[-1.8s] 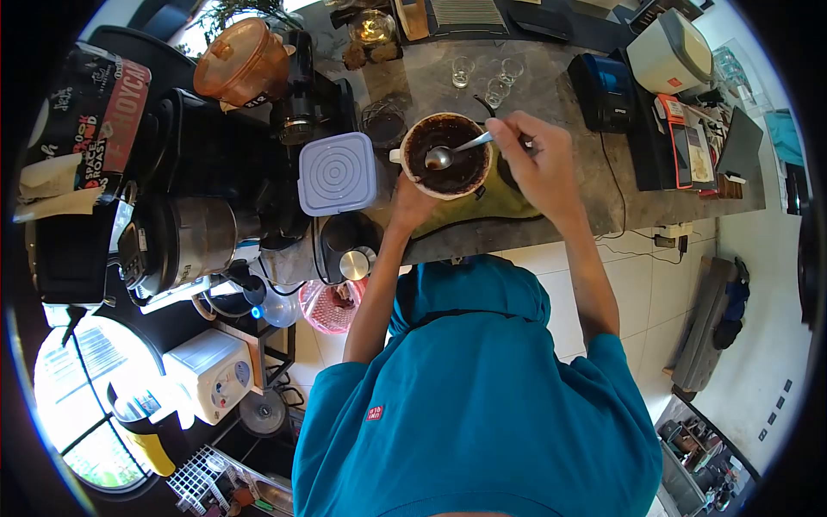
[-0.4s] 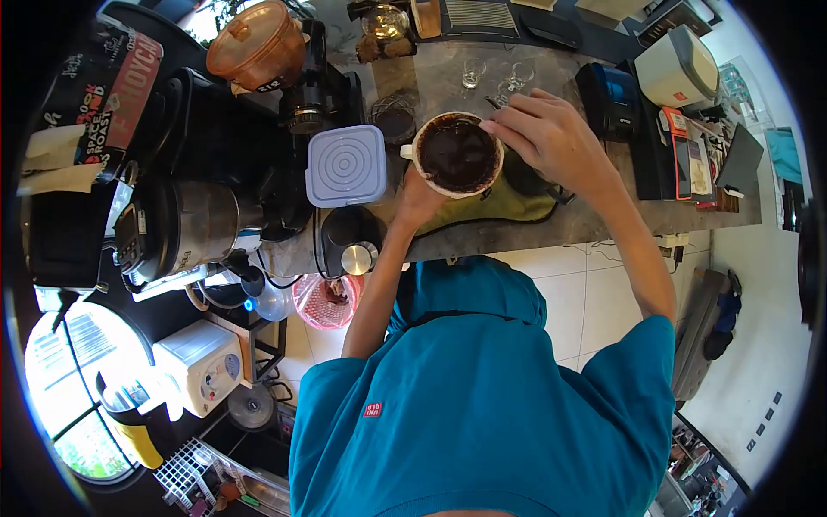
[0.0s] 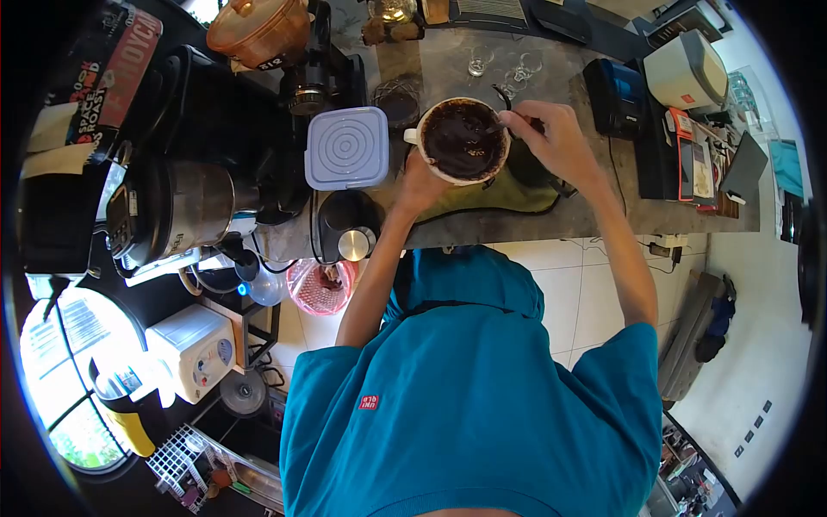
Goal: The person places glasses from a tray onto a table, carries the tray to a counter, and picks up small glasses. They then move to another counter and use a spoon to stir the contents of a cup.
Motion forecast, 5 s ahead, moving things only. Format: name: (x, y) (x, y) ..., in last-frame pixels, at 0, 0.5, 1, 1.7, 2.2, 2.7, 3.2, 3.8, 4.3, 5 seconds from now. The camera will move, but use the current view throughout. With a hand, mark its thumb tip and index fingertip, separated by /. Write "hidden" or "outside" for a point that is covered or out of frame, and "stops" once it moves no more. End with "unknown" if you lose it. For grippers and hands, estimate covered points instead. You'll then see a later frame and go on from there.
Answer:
metal spoon: (496, 125) (495, 125) (496, 117) (499, 129) (498, 151) (478, 155) (503, 141) (481, 151) (495, 128) (494, 131)
right hand: (505, 116)/(515, 121) (528, 98)/(529, 125) (507, 109)/(519, 109) (521, 109)/(531, 134) (526, 141)/(539, 143) (491, 158)/(504, 154) (527, 138)/(538, 135) (492, 152)/(502, 146) (509, 129)/(520, 130) (525, 112)/(525, 140)

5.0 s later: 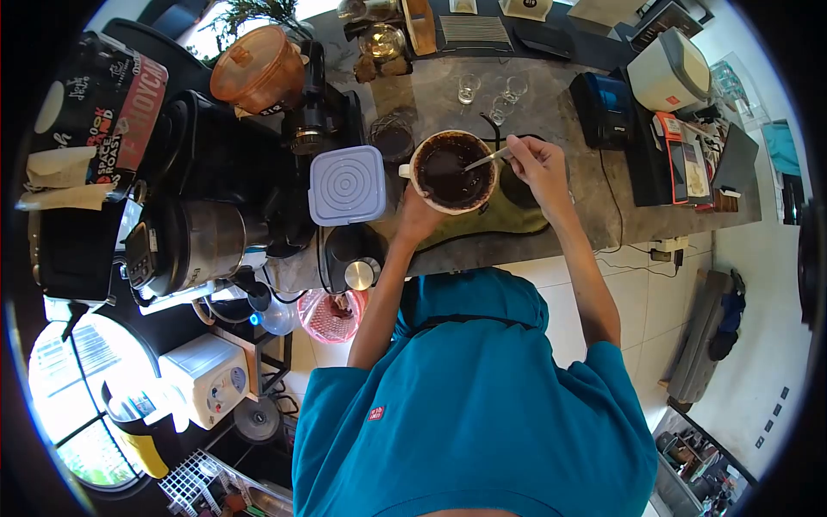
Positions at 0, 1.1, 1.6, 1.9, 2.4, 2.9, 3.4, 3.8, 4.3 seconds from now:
white mug of dark liquid: (454, 172) (455, 171) (454, 171) (454, 172) (453, 173) (450, 171) (452, 172) (448, 173) (437, 172)
metal spoon: (482, 160) (467, 140) (487, 155) (482, 158) (476, 161) (457, 177) (470, 161) (454, 157) (465, 155)
right hand: (509, 139)/(512, 165) (473, 144)/(489, 143) (495, 140)/(504, 155) (514, 134)/(515, 159) (505, 141)/(513, 153) (465, 173)/(479, 178) (478, 158)/(490, 163) (458, 145)/(476, 154) (466, 145)/(473, 143)

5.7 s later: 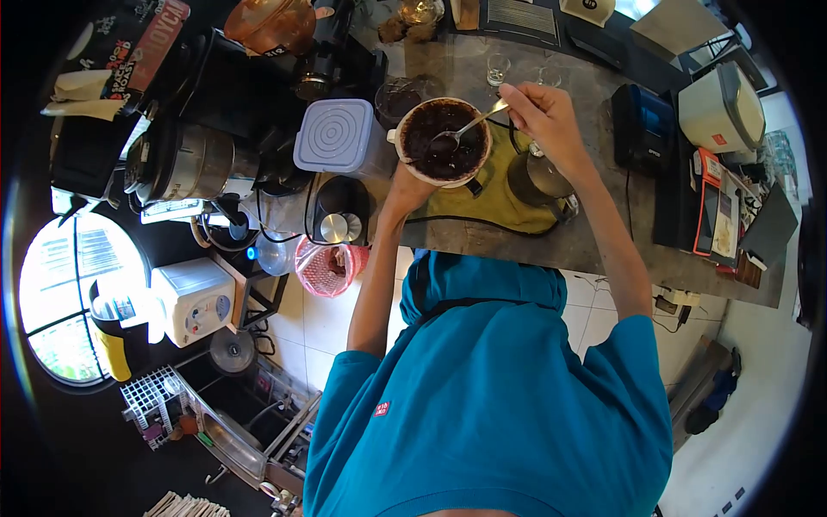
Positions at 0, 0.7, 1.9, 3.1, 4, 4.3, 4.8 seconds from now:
metal spoon: (474, 121) (465, 111) (433, 93) (476, 121) (424, 118) (428, 121) (453, 112)
right hand: (502, 90)/(509, 120) (468, 103)/(480, 107) (449, 93)/(455, 78) (479, 105)/(494, 120) (432, 88)/(457, 97) (432, 108)/(449, 117) (457, 99)/(483, 120)

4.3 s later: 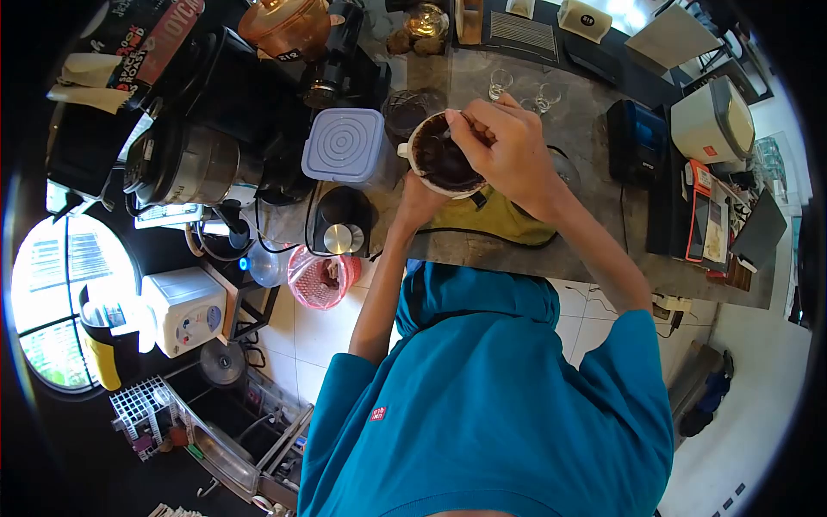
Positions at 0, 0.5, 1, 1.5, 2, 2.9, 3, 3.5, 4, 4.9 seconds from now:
metal spoon: (447, 133) (470, 126) (440, 131) (500, 138) (492, 134) (484, 128) (488, 129) (480, 134) (481, 153) (474, 159)
right hand: (452, 121)/(467, 131) (476, 114)/(499, 134) (445, 113)/(465, 134) (513, 127)/(522, 143) (496, 125)/(508, 134) (500, 102)/(508, 90) (504, 97)/(511, 85) (477, 125)/(490, 121) (487, 143)/(503, 141) (479, 148)/(502, 152)

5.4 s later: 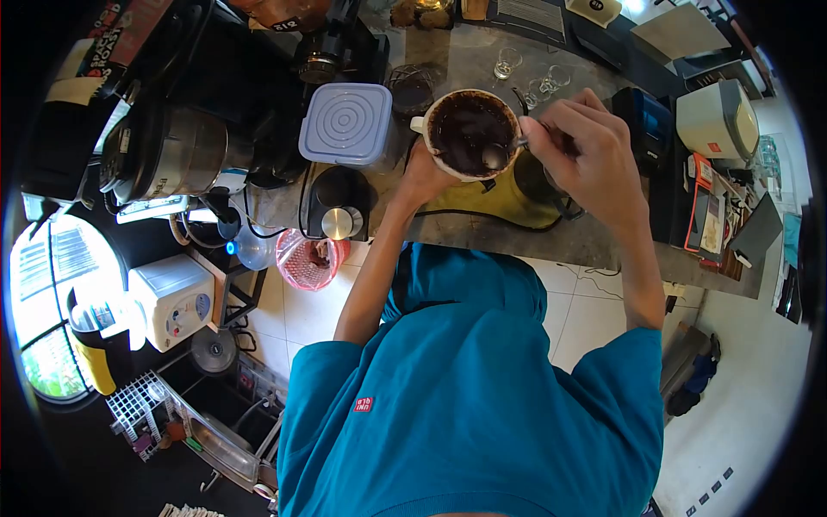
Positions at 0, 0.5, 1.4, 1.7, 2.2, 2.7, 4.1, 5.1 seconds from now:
metal spoon: (510, 147) (494, 144) (491, 141) (495, 158) (511, 130) (510, 121) (494, 118) (520, 118)
right hand: (527, 127)/(551, 137) (501, 137)/(526, 152) (499, 147)/(511, 138) (513, 165)/(525, 156) (523, 125)/(534, 129) (526, 104)/(533, 129) (501, 114)/(516, 121) (541, 102)/(547, 126)

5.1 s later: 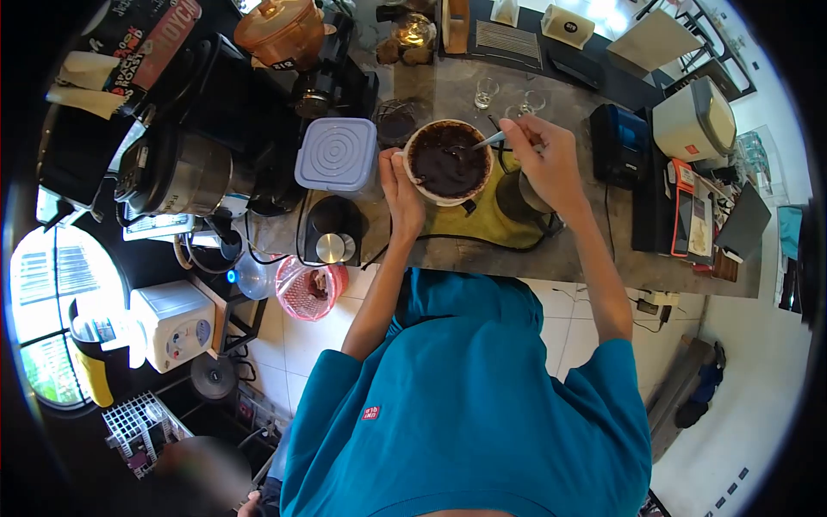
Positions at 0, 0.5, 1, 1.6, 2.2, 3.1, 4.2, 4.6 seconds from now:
metal spoon: (488, 141) (488, 152) (487, 162) (486, 158) (486, 152) (478, 138) (482, 127) (485, 122)
left hand: (395, 156)/(407, 157) (399, 158)/(414, 153) (406, 162)/(411, 156) (398, 156)/(415, 155) (399, 154)/(414, 152) (393, 155)/(413, 159) (386, 148)/(413, 151) (386, 137)/(413, 136)
right hand: (506, 124)/(515, 146) (494, 151)/(505, 167) (507, 146)/(511, 167) (514, 144)/(509, 170) (508, 140)/(515, 162) (479, 128)/(493, 138) (501, 101)/(507, 119) (491, 102)/(504, 116)

